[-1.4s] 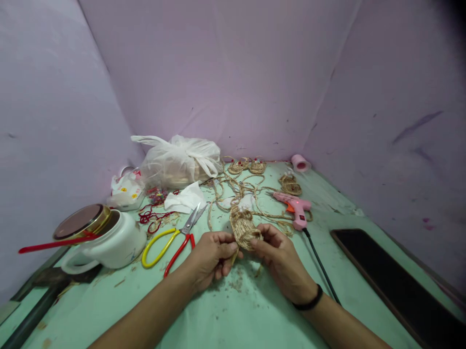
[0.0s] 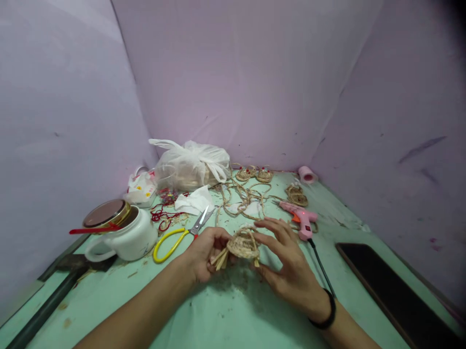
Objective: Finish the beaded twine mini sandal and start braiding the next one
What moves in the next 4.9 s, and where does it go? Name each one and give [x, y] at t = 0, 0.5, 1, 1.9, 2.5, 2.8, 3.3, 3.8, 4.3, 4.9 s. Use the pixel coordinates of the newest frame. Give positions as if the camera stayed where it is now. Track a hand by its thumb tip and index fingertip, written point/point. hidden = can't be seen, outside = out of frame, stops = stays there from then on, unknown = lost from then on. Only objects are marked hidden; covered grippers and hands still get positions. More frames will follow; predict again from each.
twine mini sandal with white beads: [242, 246] [260, 247] [251, 260] [267, 250] [269, 249] [269, 253] [265, 255] [266, 254] [273, 249] [260, 262]
scissors with red and yellow handles: [188, 237] [188, 237] [188, 237] [191, 230] [188, 233] [185, 234] [178, 218] [187, 246] [220, 251] [228, 257]
white tissue: [194, 202] [194, 202] [194, 202] [205, 189] [196, 186] [190, 185] [154, 195] [167, 200] stops
left hand: [231, 239]/[235, 247] [231, 230]/[229, 235] [253, 250]/[252, 252] [198, 234]/[193, 225] unknown
right hand: [254, 261]/[249, 237] [258, 240]/[259, 249] [253, 250]/[255, 233] [263, 236]/[263, 232] [265, 234]/[266, 231] [263, 238]/[263, 234] [261, 242]/[260, 235] [262, 242]/[261, 235] [267, 236]/[266, 230] [255, 250]/[253, 244]

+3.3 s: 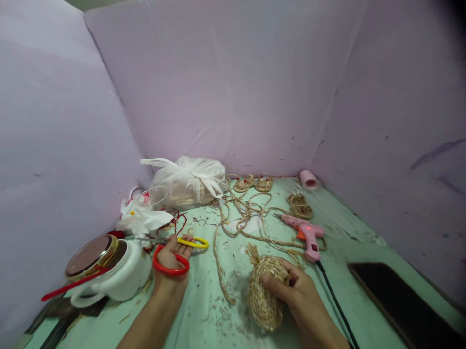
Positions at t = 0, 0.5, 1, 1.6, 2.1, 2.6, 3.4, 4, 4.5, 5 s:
twine mini sandal with white beads: [267, 292] [268, 291] [275, 288] [261, 306] [261, 306] [263, 307] [242, 286] [247, 272] [281, 257] [270, 274]
scissors with red and yellow handles: [172, 249] [180, 286] [219, 285] [228, 291] [226, 295] [225, 292] [195, 287] [208, 292] [216, 276] [224, 288]
white tissue: [148, 222] [162, 225] stops
left hand: [179, 236]/[180, 228] [188, 277]/[191, 264] [217, 309]/[222, 271] [217, 306]/[226, 272] [214, 305]/[226, 276] [213, 306]/[225, 280] [217, 275]/[206, 262] [237, 289]/[224, 268] [213, 290]/[219, 267] [211, 292]/[224, 266]
right hand: [261, 277]/[261, 264] [262, 277]/[261, 265] [266, 272]/[266, 261] [253, 292]/[252, 280] [255, 295]/[256, 285] [255, 293]/[254, 279] [273, 267]/[260, 254] [253, 282]/[252, 257] [279, 259]/[287, 238] [267, 273]/[275, 246]

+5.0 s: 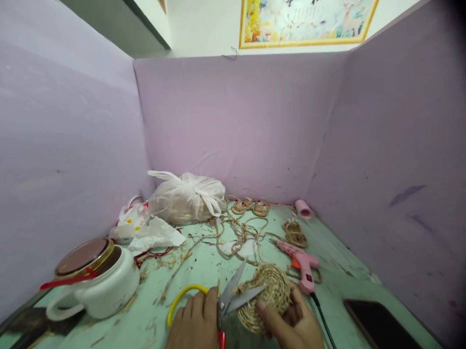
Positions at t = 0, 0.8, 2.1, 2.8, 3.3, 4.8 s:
twine mini sandal with white beads: [264, 297] [266, 293] [235, 336] [235, 329] [237, 327] [216, 296]
scissors with red and yellow handles: [215, 312] [214, 313] [171, 277] stops
left hand: [199, 316]/[216, 289] [198, 321]/[213, 293] [222, 304]/[228, 324] [227, 319]/[228, 319] [225, 308]/[221, 305] [208, 289]/[202, 292]
right hand: [261, 293]/[271, 269] [261, 290]/[272, 269] [253, 330]/[249, 293] [251, 297]/[242, 290] [246, 304]/[248, 292] unknown

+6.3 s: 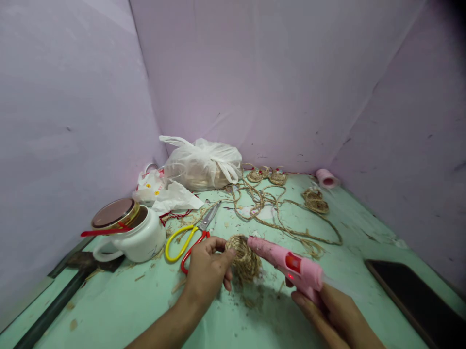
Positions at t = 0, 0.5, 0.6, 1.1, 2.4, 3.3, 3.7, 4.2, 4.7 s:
twine mini sandal with white beads: [243, 259] [240, 253] [241, 253] [244, 254] [242, 256] [257, 294] [283, 283] [280, 281] [284, 289]
pink hot glue gun: [293, 268] [304, 260] [298, 262] [292, 267] [281, 272] [292, 238] [299, 242] [282, 248] [279, 252]
left hand: [238, 248]/[231, 253] [232, 243]/[225, 249] [232, 243]/[225, 249] [237, 246]/[227, 252] [237, 250]/[230, 255] [276, 266]/[265, 279] [270, 282]/[272, 289] [267, 282]/[267, 290] [269, 287]/[269, 291]
right hand: [294, 300]/[287, 290] [304, 289]/[307, 299] [301, 290]/[303, 299] [297, 295]/[308, 315] [295, 298]/[278, 271] [273, 265]/[276, 254] [294, 277]/[292, 260] [289, 283]/[285, 259] [292, 290]/[284, 266]

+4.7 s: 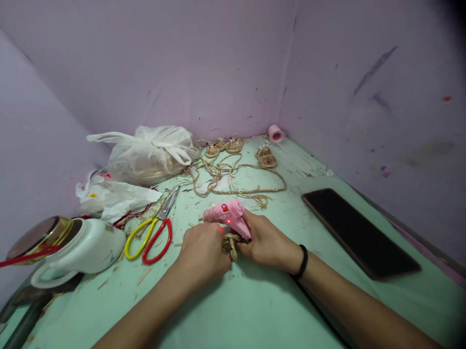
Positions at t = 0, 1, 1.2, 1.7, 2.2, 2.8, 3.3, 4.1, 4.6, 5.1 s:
twine mini sandal with white beads: [231, 245] [207, 239] [208, 241] [219, 245] [221, 251] [203, 241] [215, 242] [217, 246] [222, 252] [227, 252]
pink hot glue gun: [230, 216] [261, 183] [263, 189] stops
left hand: [217, 249]/[221, 252] [200, 242]/[201, 233] [203, 243]/[203, 237] [207, 256]/[212, 247] [211, 257]/[212, 259] [218, 236]/[214, 231] [229, 239]/[227, 232] [205, 251]/[208, 254] [209, 260]/[214, 259] [214, 258]/[218, 254]
right hand: [237, 243]/[229, 227] [250, 192]/[257, 198] [258, 190]/[266, 195] [232, 250]/[215, 232] [233, 253]/[221, 241] [230, 220]/[230, 224] [220, 229]/[227, 228] [224, 246]/[216, 228] [232, 252]/[221, 250] [239, 254]/[223, 251]

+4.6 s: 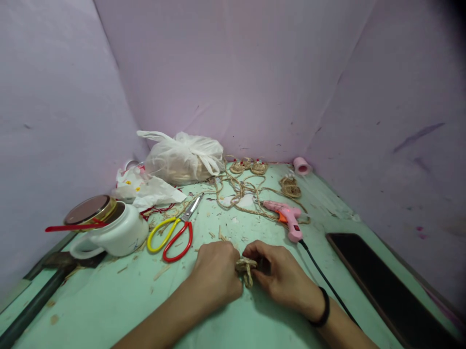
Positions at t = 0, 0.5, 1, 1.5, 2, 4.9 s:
twine mini sandal with white beads: [245, 269] [249, 270] [250, 272] [242, 244] [235, 257] [215, 246]
left hand: [232, 273]/[234, 274] [237, 272]/[238, 270] [240, 273]/[240, 270] [235, 218]/[238, 221] [232, 246]/[236, 249] [211, 237]/[212, 240]
right hand: [255, 272]/[245, 266] [261, 275]/[245, 268] [258, 276]/[239, 247] [251, 262]/[247, 229] [249, 264]/[250, 225] unknown

